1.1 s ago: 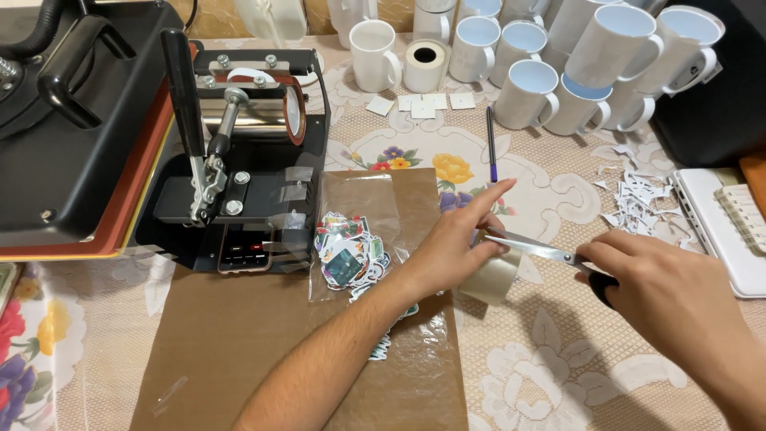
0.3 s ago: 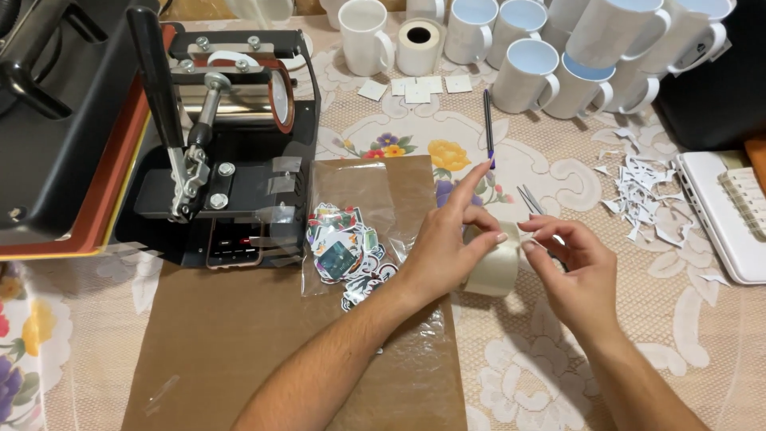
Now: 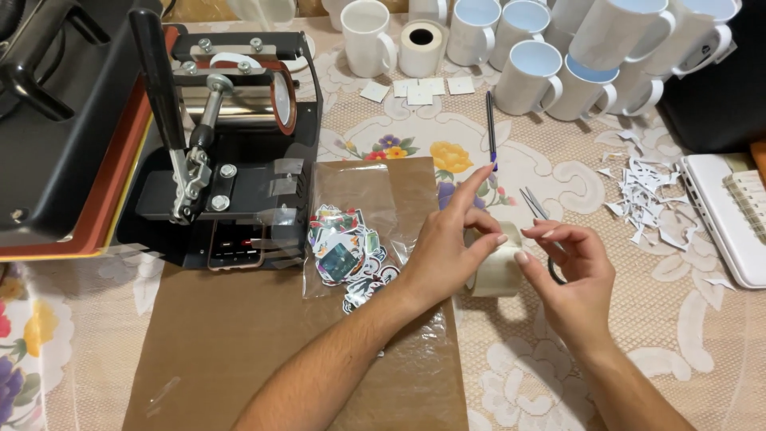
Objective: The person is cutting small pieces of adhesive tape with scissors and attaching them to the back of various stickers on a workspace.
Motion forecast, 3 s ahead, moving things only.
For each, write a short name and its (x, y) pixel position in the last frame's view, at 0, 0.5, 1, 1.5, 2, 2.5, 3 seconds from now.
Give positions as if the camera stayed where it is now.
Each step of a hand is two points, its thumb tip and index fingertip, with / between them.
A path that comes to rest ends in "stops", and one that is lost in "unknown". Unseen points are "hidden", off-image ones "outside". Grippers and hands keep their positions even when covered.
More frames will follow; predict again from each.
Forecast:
roll of clear packing tape: (497, 266) (504, 273) (504, 282) (506, 270) (528, 225) (555, 155) (546, 163)
small piece of clear tape: hidden hidden hidden hidden (503, 180) (489, 249) (438, 303)
left hand: (502, 238)/(492, 161) (508, 245)/(505, 167) (512, 248)/(506, 172) (507, 243)/(507, 174) (512, 230)/(498, 166) (480, 272)/(483, 253) (417, 317)/(421, 310)
right hand: (517, 251)/(546, 240) (523, 245)/(541, 251) (522, 247)/(531, 243) (506, 265)/(507, 259) (505, 254)/(514, 253) (506, 174)/(517, 150) (472, 293)/(458, 288)

